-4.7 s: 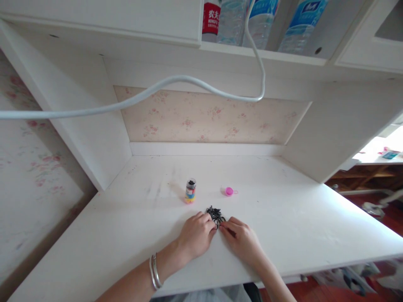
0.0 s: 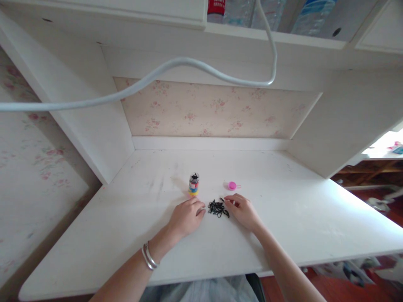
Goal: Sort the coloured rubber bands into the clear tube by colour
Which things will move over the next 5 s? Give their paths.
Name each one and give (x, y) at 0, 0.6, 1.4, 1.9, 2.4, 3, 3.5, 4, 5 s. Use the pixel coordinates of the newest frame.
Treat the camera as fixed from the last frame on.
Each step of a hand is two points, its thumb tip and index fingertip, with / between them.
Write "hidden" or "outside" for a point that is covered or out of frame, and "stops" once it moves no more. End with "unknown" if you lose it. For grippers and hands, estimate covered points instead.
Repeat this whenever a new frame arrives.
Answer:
black rubber band: hidden (211, 208) (195, 172) hidden hidden hidden hidden hidden hidden
black rubber band: hidden hidden (224, 196) (224, 194) (194, 173) hidden hidden hidden hidden
left hand: (204, 210)/(206, 209) (207, 207)/(208, 211) (191, 174)/(192, 173) (186, 177)/(188, 175) (188, 197)/(194, 196) (188, 198)/(194, 197) (189, 199)/(195, 197) (190, 201)/(196, 198) (196, 196)/(198, 196)
right hand: (227, 200)/(224, 200) (227, 199)/(223, 201) (229, 198)/(225, 200) (229, 196)/(225, 198) (199, 174)/(195, 175) (205, 184)/(194, 179) (205, 179)/(194, 175) (215, 181)/(203, 174) (231, 210)/(228, 212)

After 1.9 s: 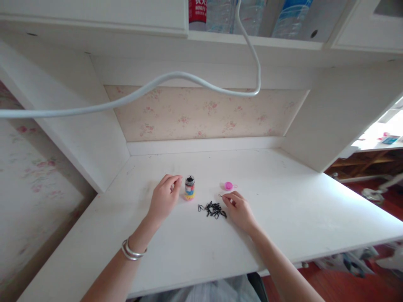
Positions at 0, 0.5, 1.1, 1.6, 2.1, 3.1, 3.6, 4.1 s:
black rubber band: (220, 195) (188, 176) hidden hidden hidden hidden hidden hidden
black rubber band: hidden hidden hidden hidden hidden (193, 197) (191, 175) (191, 177)
left hand: (180, 181)/(183, 179) (184, 201)/(190, 199) (184, 202)/(190, 200) (185, 203)/(191, 200) (186, 204)/(192, 201) (191, 199)/(194, 199) (188, 179)/(189, 177) (186, 181)/(188, 180)
right hand: (225, 197)/(222, 199) (193, 177)/(190, 179) (199, 186)/(189, 182) (200, 182)/(189, 178) (209, 182)/(198, 176) (228, 211)/(225, 213) (226, 211)/(223, 209) (230, 210)/(227, 213)

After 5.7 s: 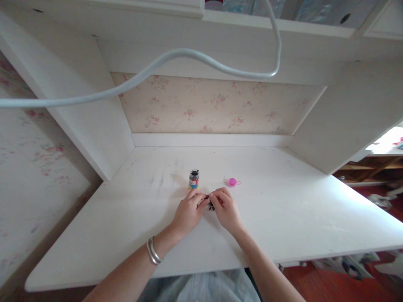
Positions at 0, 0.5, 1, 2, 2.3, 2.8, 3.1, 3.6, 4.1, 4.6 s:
black rubber band: (208, 196) (207, 197) (214, 191) (193, 172) hidden hidden hidden hidden hidden hidden
black rubber band: hidden hidden hidden hidden hidden hidden hidden (206, 199) (206, 200) (198, 187)
left hand: (208, 200)/(209, 199) (205, 199)/(207, 204) (205, 198)/(207, 202) (204, 201)/(206, 203) (203, 201)/(206, 203) (204, 202)/(206, 204) (204, 201)/(206, 203) (204, 200)/(205, 203) (204, 201)/(205, 203) (196, 190)/(200, 186)
right hand: (211, 195)/(209, 199) (209, 202)/(204, 198) (215, 192)/(212, 193) (198, 169)/(197, 172) (201, 171)/(192, 172) (207, 177)/(193, 177) (206, 177)/(192, 176) (207, 175)/(194, 171) (206, 179)/(193, 174) (205, 175)/(195, 171)

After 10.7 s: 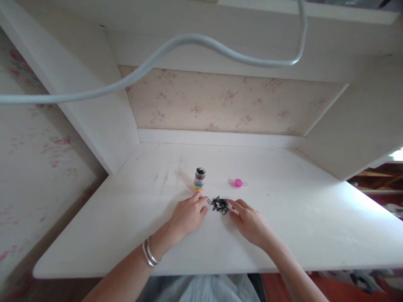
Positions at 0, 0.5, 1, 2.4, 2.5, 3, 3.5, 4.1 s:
black rubber band: hidden (226, 195) (226, 190) (201, 172) hidden hidden hidden hidden
black rubber band: (210, 201) (209, 204) (209, 207) (193, 180) (191, 175) (202, 168) hidden hidden
left hand: (207, 208)/(210, 201) (209, 205)/(209, 207) (207, 205)/(207, 207) (191, 183)/(193, 181) (189, 178)/(190, 176) (200, 166)/(202, 168) (202, 172)/(204, 172) (201, 179)/(204, 176)
right hand: (234, 211)/(225, 202) (229, 201)/(225, 193) (226, 190)/(226, 187) (215, 176)/(199, 173) (214, 176)/(199, 173) (218, 173)/(203, 169) (232, 191)/(223, 189) (228, 197)/(223, 198)

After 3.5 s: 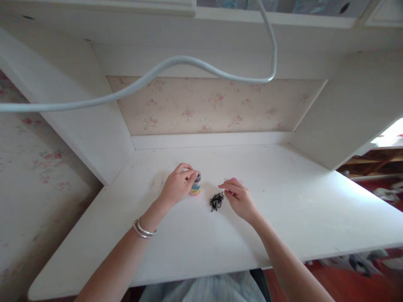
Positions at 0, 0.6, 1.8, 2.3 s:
black rubber band: hidden (221, 196) (209, 176) (193, 172)
left hand: (196, 174)/(199, 175) (196, 181)/(199, 179) (192, 191)/(194, 191) (216, 222)/(219, 215)
right hand: (227, 191)/(218, 189) (225, 197)/(220, 198) (213, 179)/(211, 180) (196, 173)/(194, 174)

